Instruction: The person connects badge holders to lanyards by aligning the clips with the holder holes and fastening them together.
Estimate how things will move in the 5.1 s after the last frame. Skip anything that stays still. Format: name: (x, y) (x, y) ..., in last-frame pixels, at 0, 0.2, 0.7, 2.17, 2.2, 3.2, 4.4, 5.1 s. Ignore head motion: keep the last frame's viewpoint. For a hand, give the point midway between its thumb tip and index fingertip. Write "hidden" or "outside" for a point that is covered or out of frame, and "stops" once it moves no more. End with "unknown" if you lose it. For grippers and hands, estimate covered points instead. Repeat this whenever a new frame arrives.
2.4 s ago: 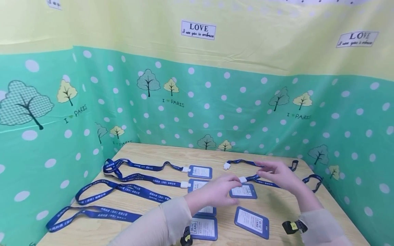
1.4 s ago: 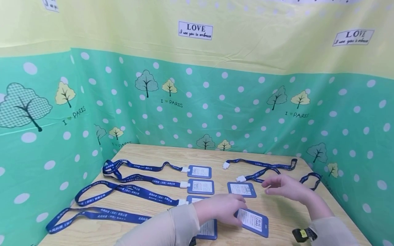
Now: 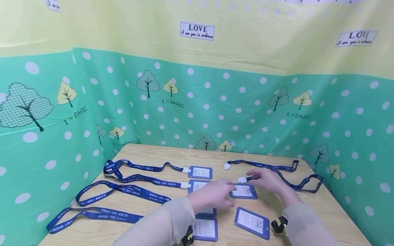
blue lanyard with white clip: (295, 187) (295, 187) (294, 186) (300, 188) (300, 188) (309, 191) (313, 193) (315, 196)
left hand: (235, 199) (232, 197) (230, 196) (233, 193) (234, 193) (242, 203) (240, 215) (237, 217)
right hand: (246, 180) (243, 179) (240, 181) (246, 181) (247, 181) (258, 188) (265, 202) (269, 212)

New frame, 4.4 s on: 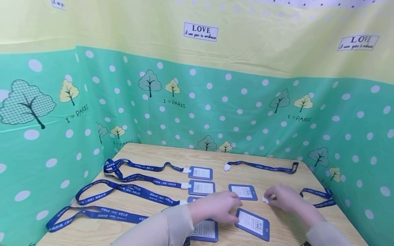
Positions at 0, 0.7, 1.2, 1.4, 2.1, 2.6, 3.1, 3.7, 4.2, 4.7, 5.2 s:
blue badge holder with card: (252, 224) (252, 224) (252, 224) (252, 224) (253, 224) (252, 223) (248, 221) (239, 214) stops
left hand: (240, 216) (238, 218) (242, 212) (246, 211) (248, 225) (247, 228) (241, 225) (230, 219) (227, 220) stops
right hand: (265, 204) (269, 213) (270, 214) (270, 213) (270, 213) (270, 213) (270, 213) (269, 213) (269, 214) (268, 215) (265, 216)

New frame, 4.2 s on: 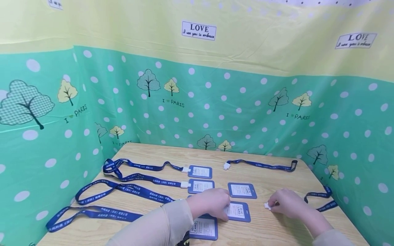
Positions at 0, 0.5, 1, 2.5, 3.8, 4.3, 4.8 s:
blue lanyard with white clip: (315, 196) (314, 196) (312, 198) (307, 201) (303, 202) stops
right hand: (269, 211) (268, 213) (265, 214) (258, 216) (254, 218) stops

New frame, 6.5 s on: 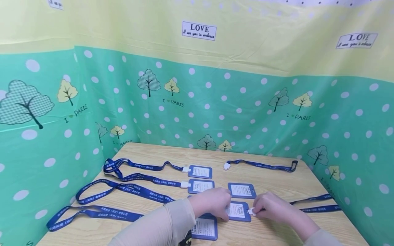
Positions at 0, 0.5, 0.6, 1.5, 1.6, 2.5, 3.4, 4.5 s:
left hand: (225, 220) (225, 220) (225, 220) (226, 220) (226, 220) (225, 220) (231, 209) (221, 162)
right hand: (253, 218) (252, 218) (252, 218) (251, 217) (251, 217) (251, 217) (252, 202) (240, 150)

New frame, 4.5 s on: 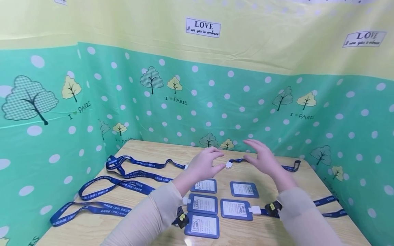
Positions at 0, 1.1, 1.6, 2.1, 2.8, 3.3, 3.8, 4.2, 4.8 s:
blue lanyard with white clip: (265, 165) (265, 165) (264, 165) (265, 164) (268, 165) (274, 166) (277, 169) (278, 169) (280, 171)
left hand: (223, 161) (204, 163) (200, 167) (198, 169) (201, 170) (205, 171) (209, 174) stops
right hand: (242, 149) (229, 163) (226, 162) (229, 165) (230, 168) (236, 173) (240, 178) (241, 174) (244, 178)

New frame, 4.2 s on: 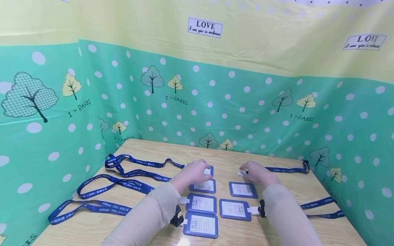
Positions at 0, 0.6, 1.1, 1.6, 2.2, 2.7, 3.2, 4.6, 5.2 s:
blue badge holder with card: (243, 190) (243, 190) (243, 190) (243, 190) (243, 190) (243, 190) (243, 189) (234, 187) (232, 188)
blue lanyard with white clip: (277, 169) (279, 172) (281, 178) stops
left hand: (209, 174) (210, 175) (210, 175) (213, 172) (225, 175) (230, 187) (236, 192) (226, 194) (225, 194)
right hand: (240, 174) (243, 178) (243, 181) (244, 181) stops

